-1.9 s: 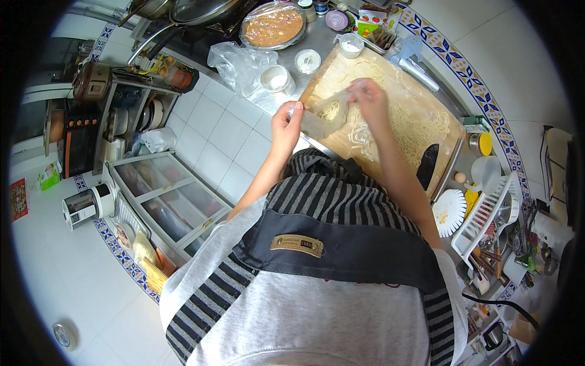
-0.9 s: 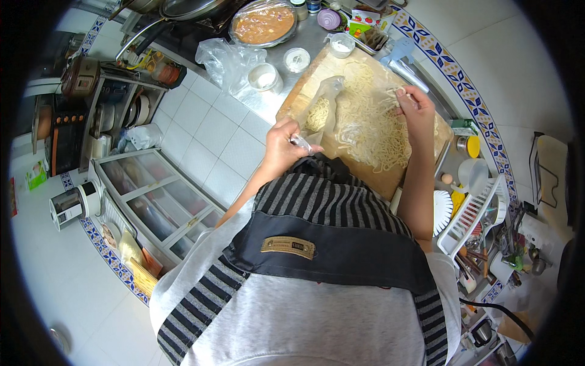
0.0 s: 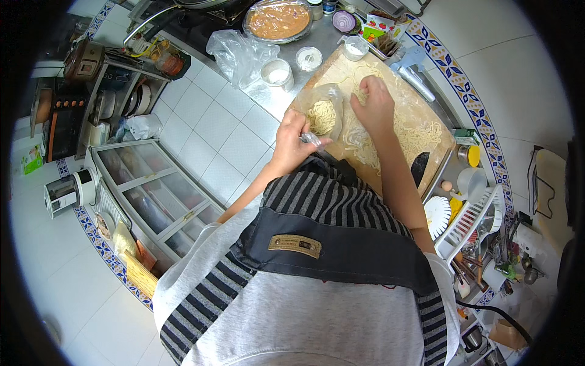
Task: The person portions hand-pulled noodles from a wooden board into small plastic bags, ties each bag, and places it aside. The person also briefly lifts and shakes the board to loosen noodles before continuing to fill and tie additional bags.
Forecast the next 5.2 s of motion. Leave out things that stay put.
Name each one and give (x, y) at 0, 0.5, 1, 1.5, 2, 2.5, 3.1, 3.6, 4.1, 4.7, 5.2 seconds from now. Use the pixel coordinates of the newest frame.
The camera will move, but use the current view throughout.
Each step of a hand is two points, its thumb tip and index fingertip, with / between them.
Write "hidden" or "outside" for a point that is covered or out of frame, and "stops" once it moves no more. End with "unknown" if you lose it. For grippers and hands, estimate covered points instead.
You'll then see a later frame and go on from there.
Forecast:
clear plastic bag: (322, 113) (327, 101) (353, 122) (347, 131) (338, 97) (329, 99) (322, 109) (328, 109) (326, 101) (327, 116) (324, 74)
left hand: (327, 139)/(304, 132) (326, 115)/(317, 85) (369, 111)/(357, 126) (362, 124)/(358, 134) (338, 83)/(337, 86) (320, 96)/(318, 98) (317, 97)/(317, 97) (326, 115)/(330, 103) (324, 122)/(330, 113) (329, 106)/(326, 98) (305, 77)/(302, 63)
right hand: (346, 108)/(351, 82) (320, 109)/(323, 98) (376, 79)/(374, 58) (377, 127)/(368, 124) (337, 91)/(333, 99) (313, 106)/(308, 113) (327, 106)/(328, 110) (335, 94)/(336, 96) (332, 105)/(336, 105) (330, 107)/(329, 101) (331, 67)/(329, 65)

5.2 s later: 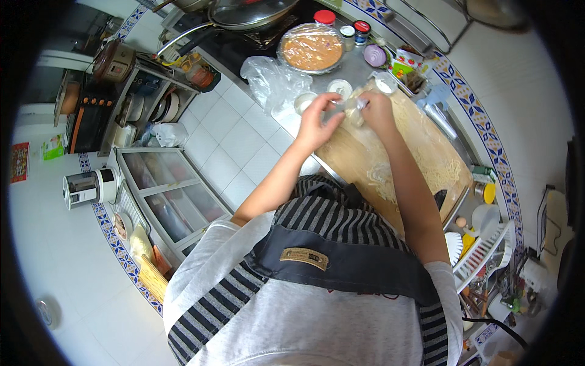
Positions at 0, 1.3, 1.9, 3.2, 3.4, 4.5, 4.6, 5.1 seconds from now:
clear plastic bag: (355, 111) (354, 65) stops
roll of plastic bags: (441, 121) (442, 121) (405, 161) (390, 158) (410, 177) (473, 146) (478, 144) (478, 144)
clear plastic bag: hidden hidden hidden (400, 171) (410, 182) (452, 147) (443, 141) (424, 145)
left hand: (336, 115)/(335, 101) (307, 105)/(298, 89) (388, 156)/(390, 150) (402, 136)/(407, 139) (418, 150)/(424, 151) (427, 141)/(428, 149) (408, 112)/(422, 127) (414, 132)/(412, 137)
right hand: (361, 104)/(359, 101) (438, 137)/(441, 133) (401, 162)/(402, 154) (410, 166)/(411, 168) (426, 179)/(426, 182) (453, 158)/(453, 156) (451, 155)/(451, 153) (441, 160)/(440, 156)

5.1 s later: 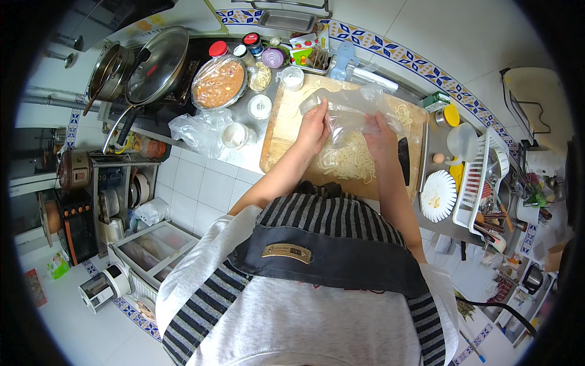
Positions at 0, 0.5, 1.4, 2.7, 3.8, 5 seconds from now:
clear plastic bag: (352, 112) (361, 121) (358, 125) (330, 161) (330, 157) (330, 149)
left hand: (333, 106)/(334, 111) (343, 109)/(341, 119) (342, 110)/(341, 121) (342, 128)/(342, 125) (338, 141)/(341, 118) (340, 133)/(329, 131)
right hand: (378, 115)/(375, 111) (389, 119)/(387, 118) (380, 120)/(379, 118) (352, 136)/(352, 131) (353, 131)/(350, 131) (345, 135)/(353, 139)

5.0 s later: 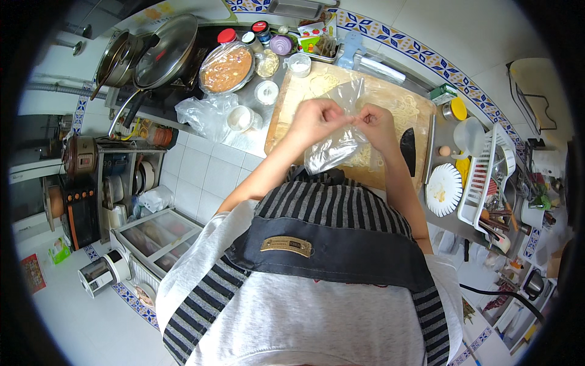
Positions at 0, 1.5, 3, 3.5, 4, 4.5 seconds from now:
clear plastic bag: (335, 133) (326, 136) (315, 110) (333, 109) (341, 103) (347, 103)
handful of noodles: hidden hidden hidden (374, 122) (395, 102) (423, 79)
left hand: (345, 116)/(335, 115) (327, 111)/(327, 113) (290, 132)/(283, 101) (305, 131)/(301, 98) (315, 125)/(310, 88) (324, 128)/(317, 89)
right hand: (350, 119)/(359, 124) (340, 122)/(342, 114) (392, 103)/(408, 98) (372, 126)/(372, 113) (392, 104)/(391, 95) (427, 61)/(422, 52)

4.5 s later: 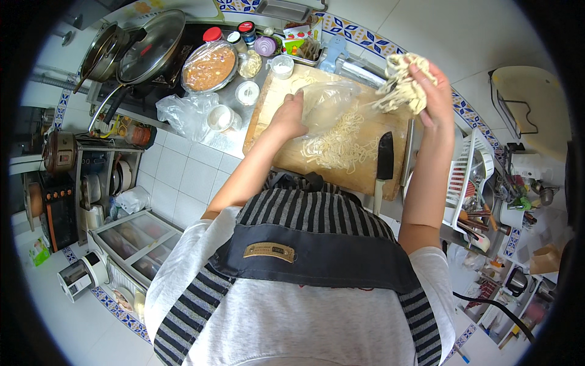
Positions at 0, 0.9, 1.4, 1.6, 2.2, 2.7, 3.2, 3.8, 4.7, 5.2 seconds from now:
clear plastic bag: (327, 105) (314, 126) (285, 132) (284, 136) (289, 133) (276, 138) (286, 131) (298, 123) (296, 106) (307, 115)
handful of noodles: (405, 83) (318, 109) (287, 131) (287, 132) (283, 137) (276, 141) (286, 133) (298, 123) (291, 109) (305, 118)
left hand: (303, 129)/(298, 91) (310, 128)/(307, 81) (265, 145)/(264, 103) (267, 154)/(261, 112) (269, 150)/(256, 110) (259, 161)/(240, 122) unknown
right hand: (410, 66)/(406, 58) (319, 107)/(312, 98) (306, 130)/(297, 116) (297, 138)/(288, 119) (341, 108)/(356, 105) (290, 106)/(290, 96) (347, 157)/(338, 141) (362, 162)/(371, 147) (336, 131)/(335, 126) (347, 125)/(350, 119)

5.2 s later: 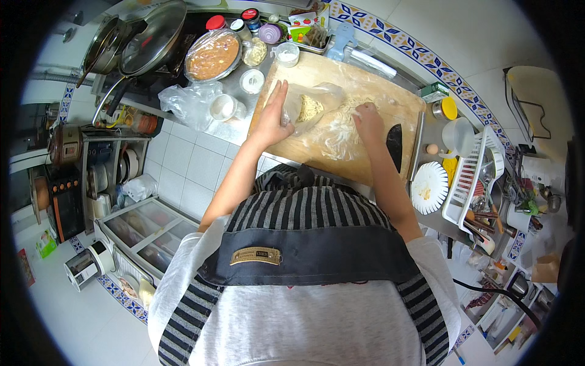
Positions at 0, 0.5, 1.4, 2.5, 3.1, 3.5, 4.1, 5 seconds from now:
handful of noodles: (358, 108) (386, 96) (363, 27) hidden hidden hidden hidden hidden
left hand: (288, 121)/(288, 80) (296, 128)/(296, 112) (308, 126)/(297, 87) (298, 123)/(291, 82) (304, 123)/(297, 83) (298, 121)/(287, 83) (258, 103)/(256, 81) (331, 136)/(337, 114)
right hand: (355, 116)/(358, 109) (388, 89)/(388, 87) (362, 16)/(360, 3) (360, 91)/(359, 91) (330, 101)/(328, 96) (370, 90)/(374, 86) (337, 92)/(343, 94) (316, 69)/(295, 81)

